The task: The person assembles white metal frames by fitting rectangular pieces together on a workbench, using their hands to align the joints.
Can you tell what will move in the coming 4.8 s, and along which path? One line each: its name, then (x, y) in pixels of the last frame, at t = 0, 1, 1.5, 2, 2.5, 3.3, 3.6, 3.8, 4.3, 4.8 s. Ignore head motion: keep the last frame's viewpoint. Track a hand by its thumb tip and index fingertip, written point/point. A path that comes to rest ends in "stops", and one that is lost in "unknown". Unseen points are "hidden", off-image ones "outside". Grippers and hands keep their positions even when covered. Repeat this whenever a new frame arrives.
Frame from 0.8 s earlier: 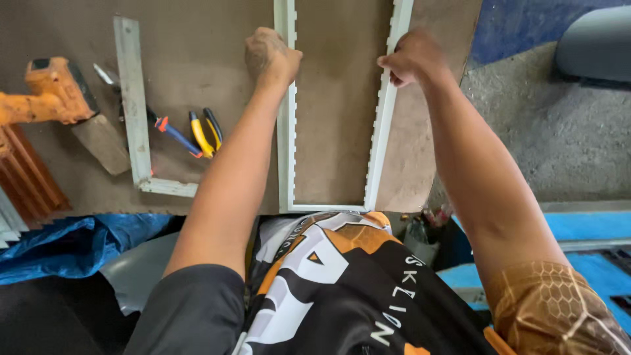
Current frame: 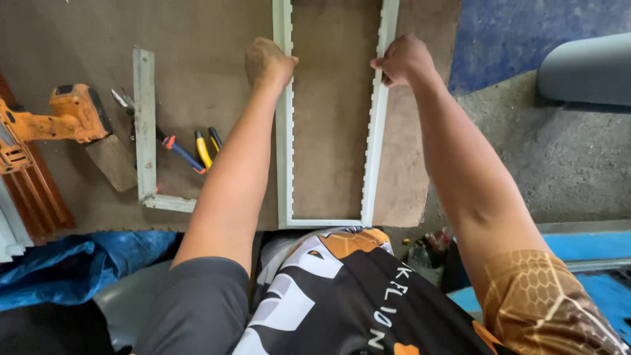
white rectangular metal frame with notched edges: (332, 94) (335, 105) (333, 104) (332, 119) (328, 124) (331, 126) (331, 129) (334, 124) (333, 121) (324, 124)
left hand: (295, 59)/(276, 57) (299, 56)/(273, 44) (298, 56)/(279, 48) (297, 53)/(274, 45) (296, 54)/(276, 48) (297, 46)/(280, 42) (295, 30)/(280, 34) (299, 26)/(278, 24) (299, 28)/(274, 18) (299, 37)/(267, 15)
right hand: (378, 69)/(383, 72) (374, 69)/(391, 80) (374, 61)/(391, 69) (379, 66)/(387, 70) (383, 69)/(379, 61) (373, 52)/(384, 65) (379, 33)/(386, 45) (380, 35)/(392, 46) (378, 37)/(390, 48) (373, 66)/(397, 46)

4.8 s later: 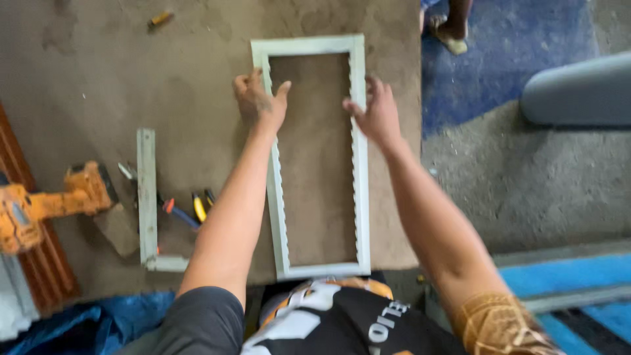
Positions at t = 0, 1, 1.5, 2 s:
white rectangular metal frame with notched edges: (314, 158) (313, 208) (207, 280) outside
left hand: (285, 87)/(257, 73) (279, 252)/(262, 237) (148, 278)/(134, 267) outside
right hand: (351, 105)/(369, 87) (352, 272)/(364, 249) (284, 305)/(293, 290) outside

